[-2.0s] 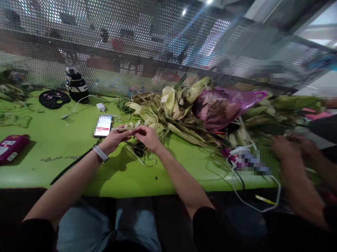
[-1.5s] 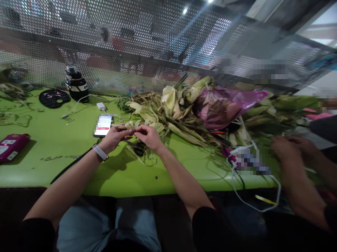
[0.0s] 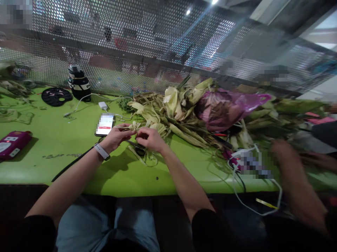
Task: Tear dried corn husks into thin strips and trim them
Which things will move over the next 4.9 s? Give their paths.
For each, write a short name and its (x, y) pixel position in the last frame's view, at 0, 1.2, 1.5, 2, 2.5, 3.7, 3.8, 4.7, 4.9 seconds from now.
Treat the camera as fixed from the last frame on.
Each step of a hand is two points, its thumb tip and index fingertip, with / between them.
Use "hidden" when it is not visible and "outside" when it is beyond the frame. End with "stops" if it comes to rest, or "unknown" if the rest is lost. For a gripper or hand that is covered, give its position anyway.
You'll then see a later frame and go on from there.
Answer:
left hand: (136, 133)/(132, 128) (140, 140)/(139, 139) (137, 134)/(136, 133) (136, 131)/(135, 130) (136, 132)/(133, 133) (138, 140)/(138, 139) (138, 139)/(138, 139) (139, 132)/(136, 135) (138, 133)/(138, 135)
right hand: (137, 140)/(139, 140) (138, 126)/(143, 133) (141, 124)/(143, 132) (138, 133)/(138, 134) (139, 131)/(140, 133) (135, 131)/(133, 133) (136, 128)/(135, 133) (142, 124)/(141, 129) (143, 123)/(142, 129)

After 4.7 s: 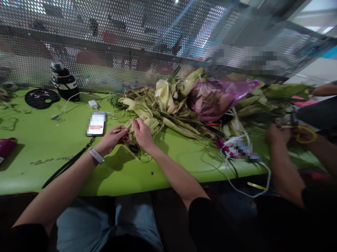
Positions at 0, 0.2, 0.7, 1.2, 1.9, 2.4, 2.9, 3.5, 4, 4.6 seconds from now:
left hand: (130, 130)/(127, 132) (130, 131)/(130, 133) (128, 130)/(126, 133) (130, 128)/(125, 131) (132, 132)/(130, 135) (134, 135)/(132, 141) (129, 129)/(127, 136) (127, 126)/(126, 132) (128, 127)/(126, 133) (127, 127)/(123, 133)
right hand: (133, 121)/(133, 126) (134, 120)/(134, 126) (130, 123)/(130, 127) (130, 122)/(129, 126) (127, 124)/(127, 126) (129, 121)/(129, 126) (130, 121)/(134, 127) (128, 130)/(129, 129) (129, 129)/(128, 131) (132, 121)/(129, 121)

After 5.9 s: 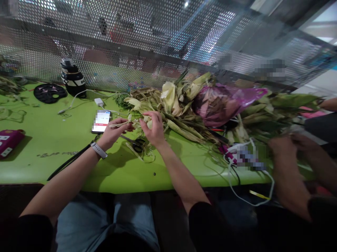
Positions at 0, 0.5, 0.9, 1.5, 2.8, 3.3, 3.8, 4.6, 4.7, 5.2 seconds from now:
small bundle of pale corn husk strips: (132, 122) (130, 123) (130, 125) (134, 127) (136, 125) (135, 127) (133, 129) (133, 125) stops
left hand: (132, 125)/(131, 124) (132, 124)/(132, 122) (132, 126)/(131, 123) (136, 133)/(136, 131) (134, 132)/(135, 130) (136, 131)/(137, 134) (136, 136)/(134, 139) (132, 124)/(133, 129) (132, 124)/(132, 129) (132, 124)/(130, 128)
right hand: (141, 121)/(143, 116) (129, 130)/(133, 129) (130, 131)/(130, 133) (137, 123)/(137, 123) (141, 119)/(143, 126) (133, 124)/(131, 126) (134, 125)/(131, 127) (146, 114)/(139, 127) (137, 120)/(138, 129) (136, 121)/(138, 126)

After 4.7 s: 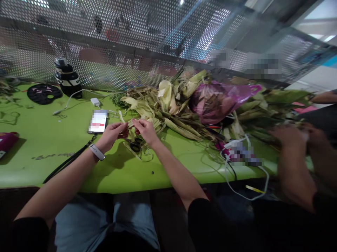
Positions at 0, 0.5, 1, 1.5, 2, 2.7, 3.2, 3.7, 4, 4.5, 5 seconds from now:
left hand: (129, 124)/(129, 129) (128, 124)/(126, 128) (131, 128)/(129, 133) (130, 130)/(131, 132) (132, 134)/(133, 134) (129, 125)/(127, 130) (128, 124)/(125, 127) (129, 125)/(126, 127) (128, 124)/(128, 125) (127, 124)/(128, 125) (126, 126)/(126, 125)
right hand: (133, 120)/(135, 129) (133, 121)/(134, 126) (135, 120)/(136, 125) (135, 119)/(137, 127) (132, 121)/(133, 126) (141, 114)/(140, 116) (128, 130)/(129, 130) (128, 129)/(129, 128) (130, 126)/(132, 128) (127, 128)/(131, 128) (127, 130)/(131, 132)

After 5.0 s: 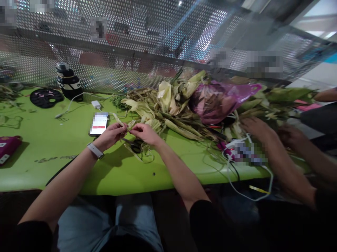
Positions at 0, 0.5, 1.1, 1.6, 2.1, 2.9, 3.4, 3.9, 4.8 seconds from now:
left hand: (127, 128)/(127, 127) (125, 128)/(126, 124) (126, 126)/(121, 122) (128, 128)/(126, 125) (130, 130)/(129, 129) (130, 130)/(130, 129) (129, 130)/(130, 126) (131, 131)/(130, 132) (118, 117)/(120, 121)
right hand: (128, 132)/(132, 133) (131, 130)/(133, 130) (130, 127)/(133, 129) (128, 129)/(132, 129) (129, 125)/(133, 128) (131, 124)/(133, 127) (133, 123)/(134, 125) (132, 124)/(132, 127) (137, 119)/(138, 120)

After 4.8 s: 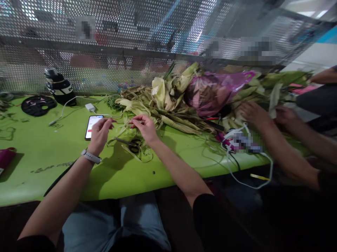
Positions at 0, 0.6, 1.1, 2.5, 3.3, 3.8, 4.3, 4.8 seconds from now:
left hand: (112, 120)/(115, 123) (119, 125)/(120, 126) (118, 129)/(120, 127) (125, 129)/(123, 129) (121, 127)/(116, 125) (126, 133)/(124, 129) (127, 133)/(125, 129) (124, 132)/(121, 129)
right hand: (132, 119)/(133, 120) (122, 133)/(121, 128) (124, 131)/(124, 130) (126, 127)/(128, 128) (123, 129)/(127, 125) (126, 125)/(126, 126) (126, 126)/(126, 126) (130, 130)/(131, 131)

